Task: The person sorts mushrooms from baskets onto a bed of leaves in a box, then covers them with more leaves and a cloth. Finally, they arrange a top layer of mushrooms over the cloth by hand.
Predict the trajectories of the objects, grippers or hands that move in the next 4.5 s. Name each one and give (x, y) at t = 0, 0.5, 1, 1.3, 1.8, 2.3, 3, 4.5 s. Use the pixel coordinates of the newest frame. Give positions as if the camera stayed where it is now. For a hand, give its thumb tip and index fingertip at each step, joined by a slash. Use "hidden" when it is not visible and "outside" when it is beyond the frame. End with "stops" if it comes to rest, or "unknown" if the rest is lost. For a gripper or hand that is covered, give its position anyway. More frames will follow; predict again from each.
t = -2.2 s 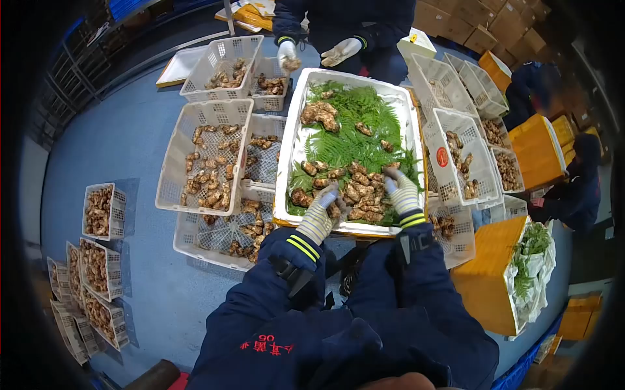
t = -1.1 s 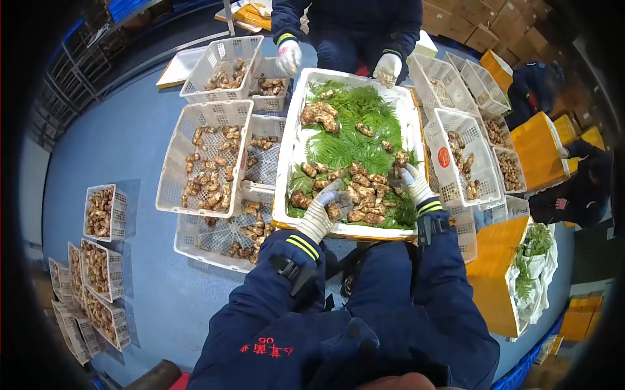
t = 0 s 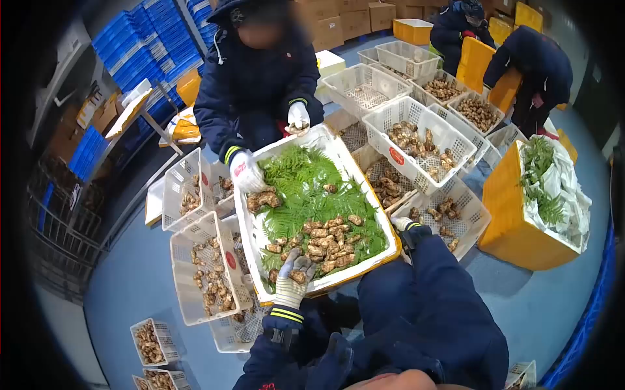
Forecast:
small brown mushroom: (298, 277) (299, 273) (297, 275) (294, 275) (291, 278) (291, 278) (290, 278) (208, 300)
brown mushroom with thick stem: hidden hidden (331, 223) (321, 221) (294, 266) (294, 268) (295, 269) hidden
mottled brown mushroom: hidden hidden hidden hidden (306, 228) (300, 242) (289, 257) hidden
left hand: (290, 262)/(296, 252) (291, 259)/(295, 253) (286, 259)/(291, 251) (285, 260)/(288, 251) (282, 261)/(288, 254) (276, 259)/(287, 247) (275, 258)/(285, 252) (198, 298)/(206, 290)
right hand: (389, 217)/(391, 227) (365, 171)/(366, 167) (333, 224)/(331, 215) (325, 215)/(327, 214) (307, 232)/(304, 221) (294, 233)/(293, 232) (314, 227)/(311, 220) (318, 244)/(316, 235)

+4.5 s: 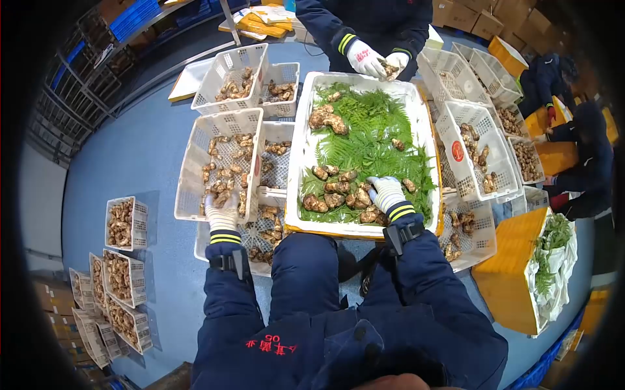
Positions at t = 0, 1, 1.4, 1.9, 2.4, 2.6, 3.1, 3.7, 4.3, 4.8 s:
split mushroom half with white flesh: hidden (361, 184) (354, 186) (365, 186) (367, 184) (367, 185) (370, 181) (379, 176) (434, 151) (473, 176)
split mushroom half with white flesh: hidden (350, 189) (346, 194) (351, 196) (354, 199) (354, 201) stops
left hand: (211, 193)/(222, 188) (348, 197)/(344, 185) (349, 196)/(344, 188) (347, 200)/(343, 184) (346, 205)/(345, 178) (346, 205)/(344, 180) (346, 202)/(343, 182) (346, 201)/(344, 184) (347, 203)/(344, 184) (349, 204)/(349, 186)
right hand: (370, 191)/(371, 182) (370, 182)/(363, 176) (363, 193)/(358, 181) (373, 183)/(367, 178) (378, 181)/(366, 175) (378, 181)/(365, 177) (380, 178)/(367, 178) (382, 179)/(376, 174) (438, 148)/(430, 154) (478, 174)/(466, 175)

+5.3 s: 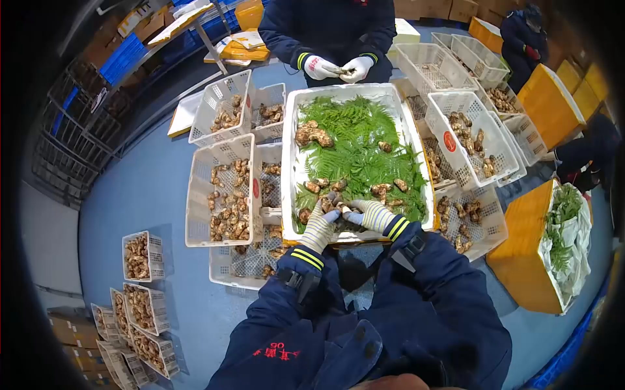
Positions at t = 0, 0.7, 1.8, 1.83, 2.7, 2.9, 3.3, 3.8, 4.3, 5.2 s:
handful of brown mushrooms: (328, 202) (327, 203) (319, 208) (315, 210) (305, 204) (306, 205) (313, 212) (309, 211) (299, 210) (306, 206)
left hand: (338, 213)/(333, 193) (336, 208)/(330, 195) (313, 197)/(315, 195) (311, 197)/(312, 195) (292, 198)/(291, 191) (299, 201)/(298, 192) (303, 197)/(306, 195) (293, 194)/(297, 188) (288, 196)/(293, 187) (292, 195)/(302, 187)
right hand: (345, 216)/(347, 208) (349, 216)/(348, 198) (374, 185)/(372, 175) (369, 190)/(367, 180) (326, 193)/(323, 184) (318, 193)/(315, 186) (308, 185)/(307, 174) (317, 188)/(319, 176) (337, 196)/(325, 187) (320, 174)/(311, 169)

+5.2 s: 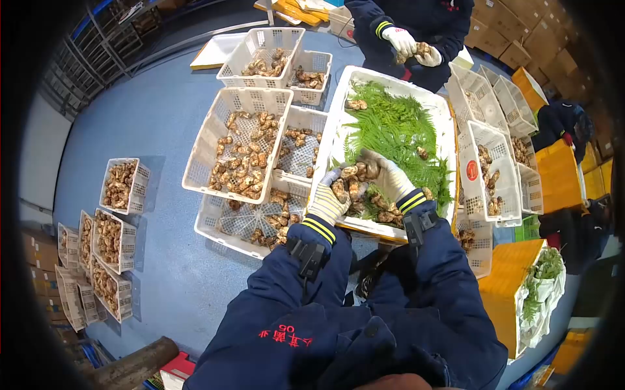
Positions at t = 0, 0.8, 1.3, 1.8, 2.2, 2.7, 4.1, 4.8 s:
handful of brown mushrooms: (349, 185) (291, 190) (294, 159) hidden hidden hidden hidden hidden
short pale mushroom: hidden (356, 206) (356, 206) (318, 200) (303, 206) hidden hidden hidden
stout brown mushroom: hidden (356, 195) (356, 195) (356, 195) (356, 195) (365, 180) (354, 197) (372, 201)
left hand: (338, 169)/(350, 164) (270, 181)/(286, 172) (279, 155)/(294, 156) (282, 180)/(296, 174) (286, 196)/(294, 193) (276, 152)/(295, 154) (351, 214)/(350, 183) (375, 210)/(371, 190)
right hand: (376, 159)/(364, 150) (364, 208)/(363, 200) (356, 211)/(364, 199) (339, 192)/(343, 181) (354, 202)/(352, 181) (355, 184)/(367, 168) (358, 220)/(375, 192) (380, 216)/(393, 190)

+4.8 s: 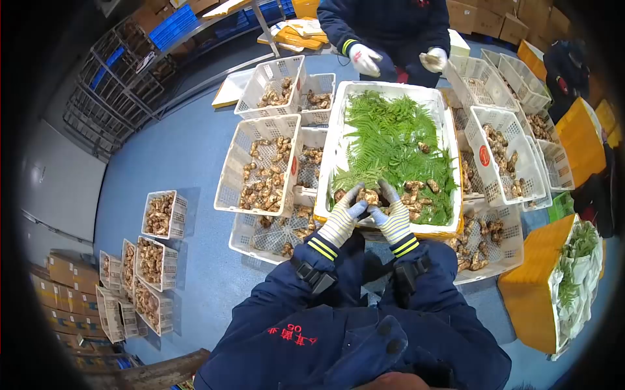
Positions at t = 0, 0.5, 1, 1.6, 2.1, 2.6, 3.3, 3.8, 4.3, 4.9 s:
stout brown mushroom: (368, 197) (369, 195) (394, 183) (330, 187) hidden hidden hidden hidden hidden hidden
mushroom with round dark cap: (340, 196) (340, 196) (335, 186) (329, 172) hidden hidden hidden hidden hidden hidden
small round-capped mushroom: hidden hidden hidden hidden (384, 199) (382, 197) (376, 200) (372, 198) (372, 198) (366, 195)
long brown mushroom: hidden hidden hidden hidden hidden hidden (396, 197) (388, 194) (392, 193) (415, 185)
left hand: (364, 203)/(362, 186) (355, 195)/(355, 182) (350, 199)/(356, 189) (317, 165)/(325, 166) (296, 168)/(306, 166) (366, 187)/(372, 185) (383, 200)/(382, 189) (380, 198)/(376, 181) (380, 198)/(378, 189) (374, 192)/(371, 184)
right hand: (369, 208)/(381, 182) (370, 202)/(381, 181) (405, 181)/(393, 182) (395, 188)/(397, 177) (421, 191)/(420, 178) (407, 200)/(406, 184) (402, 205)/(399, 176) (389, 202)/(399, 170) (388, 201)/(394, 183) (411, 191)/(419, 177)

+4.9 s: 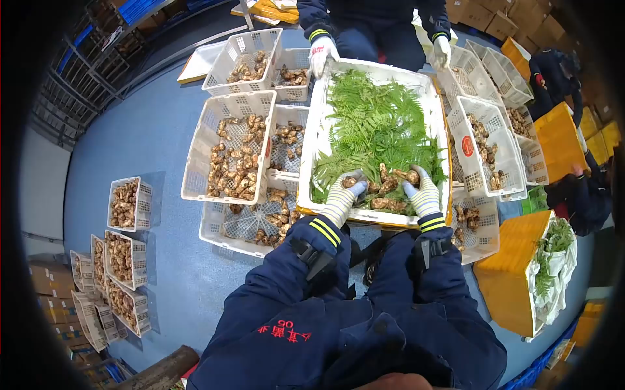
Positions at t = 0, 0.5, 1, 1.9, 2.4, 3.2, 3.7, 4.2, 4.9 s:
small round-capped mushroom: (350, 182) (353, 183) (358, 185) (334, 176) (345, 178) (331, 174) hidden hidden hidden
handful of mottled mushrooms: (387, 203) (387, 203) (391, 181) (349, 185) (356, 191) (348, 176) (259, 187) (236, 190) (227, 181)
left hand: (365, 182)/(360, 173) (367, 183)/(364, 175) (372, 187)/(378, 178) (347, 171)/(341, 163) (357, 177)/(356, 168) (338, 170)/(340, 163) (248, 183)/(253, 177) (221, 184)/(230, 176) (207, 184)/(221, 172)
right hand: (403, 182)/(411, 167) (403, 212)/(402, 198) (401, 181)/(394, 177) (402, 184)/(400, 165) (391, 180)/(385, 175) (406, 170)/(404, 165) (392, 174)/(391, 168) stops

